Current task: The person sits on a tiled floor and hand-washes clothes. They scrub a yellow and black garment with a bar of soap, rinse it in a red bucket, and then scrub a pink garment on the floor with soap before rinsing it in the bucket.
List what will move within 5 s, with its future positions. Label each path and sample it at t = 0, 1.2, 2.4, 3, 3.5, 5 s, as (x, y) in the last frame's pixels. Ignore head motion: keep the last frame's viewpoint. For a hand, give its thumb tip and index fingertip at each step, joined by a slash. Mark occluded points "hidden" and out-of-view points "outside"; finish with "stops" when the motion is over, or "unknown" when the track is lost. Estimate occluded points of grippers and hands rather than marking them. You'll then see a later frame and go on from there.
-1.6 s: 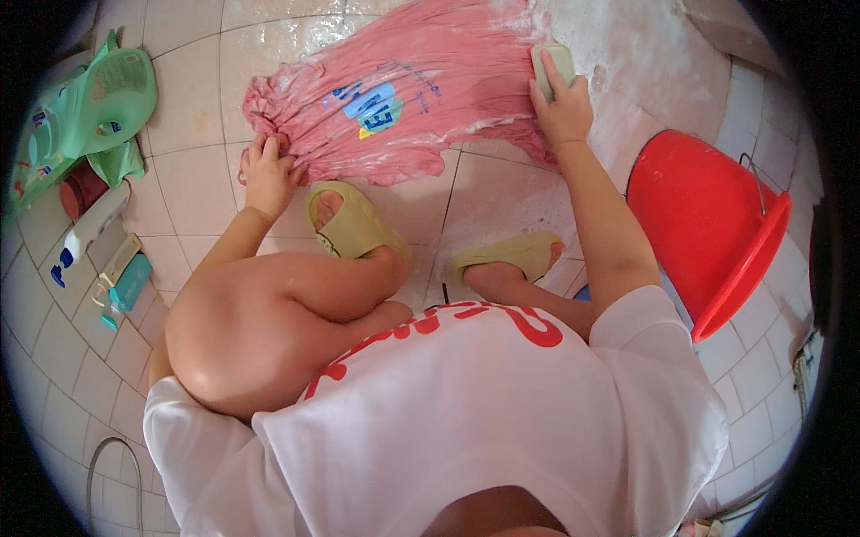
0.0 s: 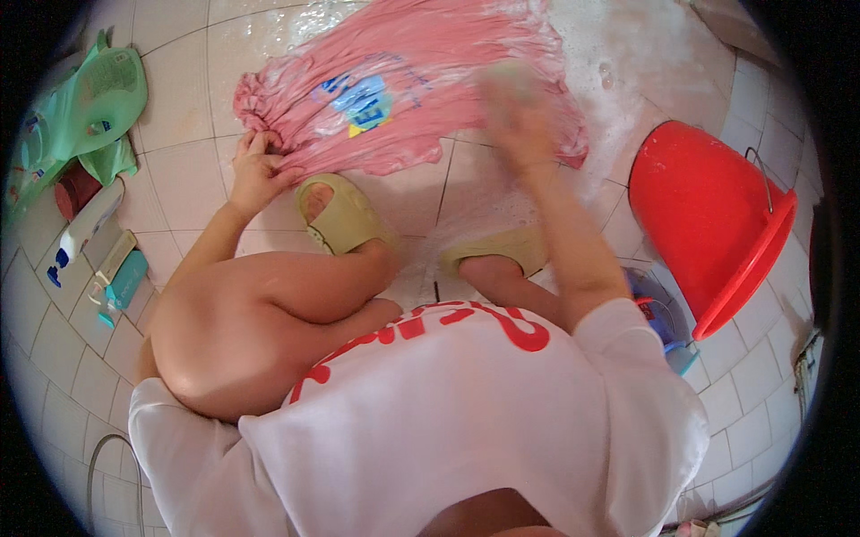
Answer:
pink T-shirt with blue and yellow print: (407, 83) (407, 85) (427, 87) (431, 88) (425, 87) (422, 89)
pale green scrub brush: (507, 91) (552, 79) outside outside outside (476, 95)
left hand: (297, 174)/(291, 165) (301, 176)/(291, 173) (291, 167)/(285, 153) (287, 158)/(283, 151) (280, 156)/(275, 148) (284, 166)/(283, 156)
right hand: (482, 113)/(486, 84) (521, 93)/(536, 64) outside outside outside (468, 117)/(471, 85)

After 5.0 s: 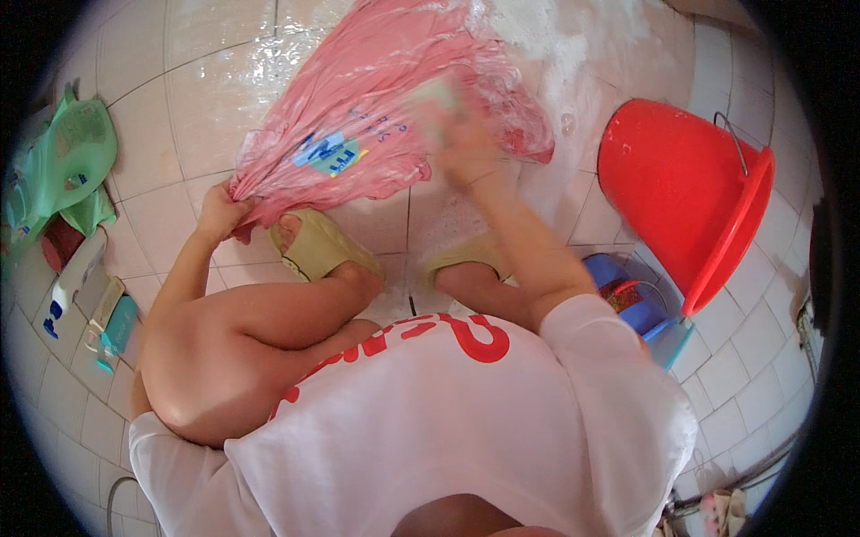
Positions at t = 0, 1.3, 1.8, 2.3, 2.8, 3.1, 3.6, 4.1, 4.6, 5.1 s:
pale green scrub brush: (434, 107) (520, 74) (481, 114) (441, 123) (362, 100) (394, 54) (404, 19) (417, 7) (416, 12) (362, 66)
left hand: (258, 197)/(257, 187) (264, 196)/(267, 185) (256, 187)/(254, 176) (257, 197)/(251, 184) (263, 207)/(255, 185) (269, 195)/(267, 181) (260, 180)/(258, 169) (268, 196)/(269, 189) (256, 200)/(259, 203) (219, 170)/(227, 169)
right hand: (429, 130)/(427, 99) (491, 91)/(509, 61) (460, 140)/(464, 108) (433, 150)/(426, 122) (373, 131)/(364, 107) (381, 101)/(380, 64) (392, 49)/(388, 15) (399, 38)/(386, 7) (411, 34)/(405, 9) (361, 98)/(348, 68)

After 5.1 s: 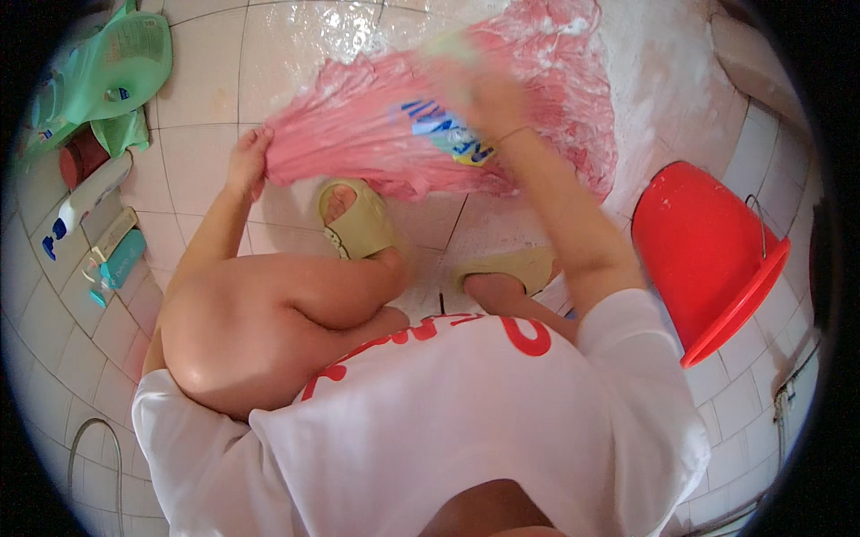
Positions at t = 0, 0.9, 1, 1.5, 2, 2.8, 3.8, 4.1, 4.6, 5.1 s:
pink T-shirt with blue and yellow print: (457, 115) (471, 107) (452, 104) (459, 98) (468, 105) (448, 103) (445, 112) (453, 74) (483, 42) (462, 58)
pale green scrub brush: (451, 60) (453, 74) (350, 152) (405, 127) (517, 116) (509, 82) (460, 59) (633, 26) (650, 133) (438, 93)
left hand: (269, 126)/(277, 126) (333, 139)/(330, 124) (305, 143)/(302, 131) (347, 152)/(348, 133) (332, 147)/(339, 129) (329, 172)/(328, 160) (335, 169)/(340, 157) (316, 85)/(325, 52) (370, 152)/(395, 121) (344, 165)/(343, 144)
right hand: (443, 91)/(437, 58) (439, 105)/(454, 67) (365, 184)/(354, 157) (403, 165)/(397, 128) (487, 138)/(497, 104) (493, 104)/(501, 84) (467, 87)/(491, 43) (619, 20)/(616, 16) (630, 128)/(646, 125) (445, 107)/(445, 78)

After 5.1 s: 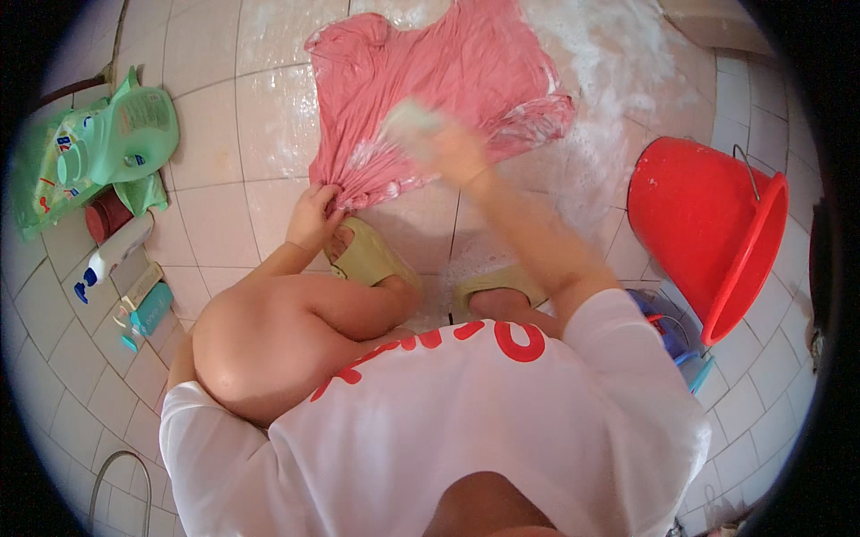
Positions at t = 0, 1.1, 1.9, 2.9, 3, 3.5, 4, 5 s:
pink T-shirt with blue and yellow print: (430, 91) (437, 101) (439, 109) (430, 125) (421, 125) (425, 116) (436, 119) (421, 127)
pale green scrub brush: (413, 128) (384, 121) (518, 36) (416, 16) (406, 25) (533, 59) (586, 108) (476, 93)
left hand: (341, 206)/(338, 188) (322, 218)/(313, 220) (321, 193)/(317, 198) (317, 202)/(314, 209) (317, 199)/(313, 205) (307, 194)/(301, 191) (301, 183)/(304, 176) (304, 198)/(298, 198)
right hand: (421, 140)/(416, 113) (399, 142)/(388, 120) (499, 54)/(513, 28) (396, 53)/(400, 26) (389, 45)/(399, 17) (509, 76)/(523, 51) (549, 117)/(567, 101) (464, 116)/(469, 101)

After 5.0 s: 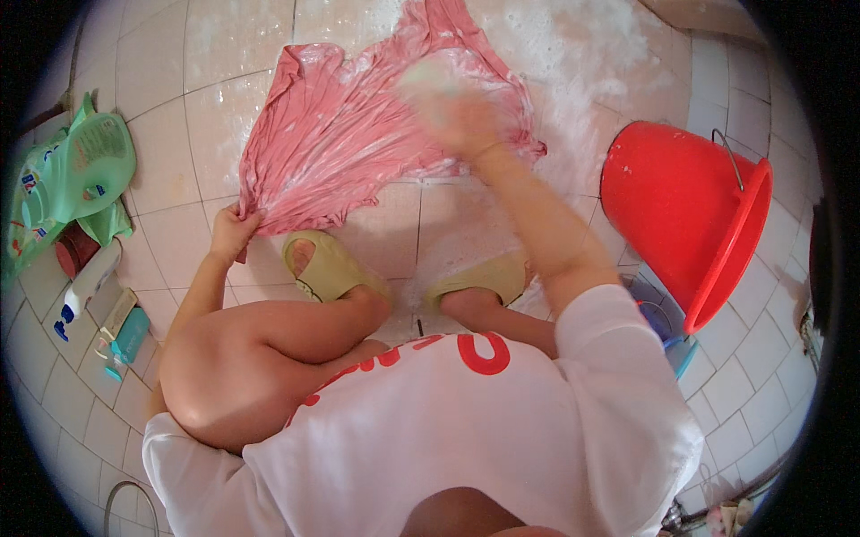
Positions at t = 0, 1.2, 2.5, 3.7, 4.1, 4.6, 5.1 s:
pale green scrub brush: (430, 87) outside (363, 112) (312, 214) (448, 116) (499, 100) (545, 55)
left hand: (262, 214)/(257, 214) (260, 220)/(261, 202) (261, 223)/(257, 203) (276, 225)/(263, 215) stops
right hand: (418, 112)/(423, 96) (445, 7)/outside (356, 136)/(352, 110) (333, 234)/(312, 212) (422, 147)/(429, 112) (471, 116)/(490, 98) (513, 63)/(538, 57)

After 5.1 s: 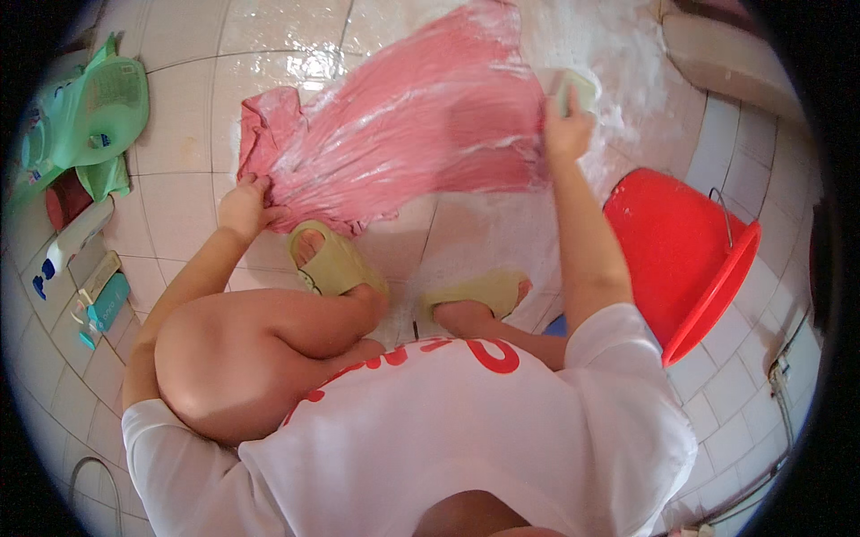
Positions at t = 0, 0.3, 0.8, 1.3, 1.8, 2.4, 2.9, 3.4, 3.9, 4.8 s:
pink T-shirt with blue and yellow print: (400, 132) (398, 127) (402, 121) (405, 118) (384, 130) (393, 125) (390, 128) (391, 130) (389, 130) (388, 117)
pale green scrub brush: (574, 95) (323, 128) (300, 168) (310, 128) (366, 77) (337, 135) (376, 107) (466, 89) (486, 116) outside
left hand: (280, 211)/(264, 189) (276, 216)/(260, 193) (279, 215)/(262, 189) (282, 213)/(264, 190) (282, 217)/(263, 193) (282, 212)/(262, 191) (279, 215)/(259, 196) stops
right hand: (544, 97)/(567, 95) (341, 153)/(318, 134) (314, 166)/(295, 143) (312, 157)/(301, 131) (350, 89)/(347, 67) (332, 156)/(324, 137) (359, 130)/(355, 108) (438, 117)/(448, 93) (465, 125)/(474, 98) (482, 139)/(508, 123)

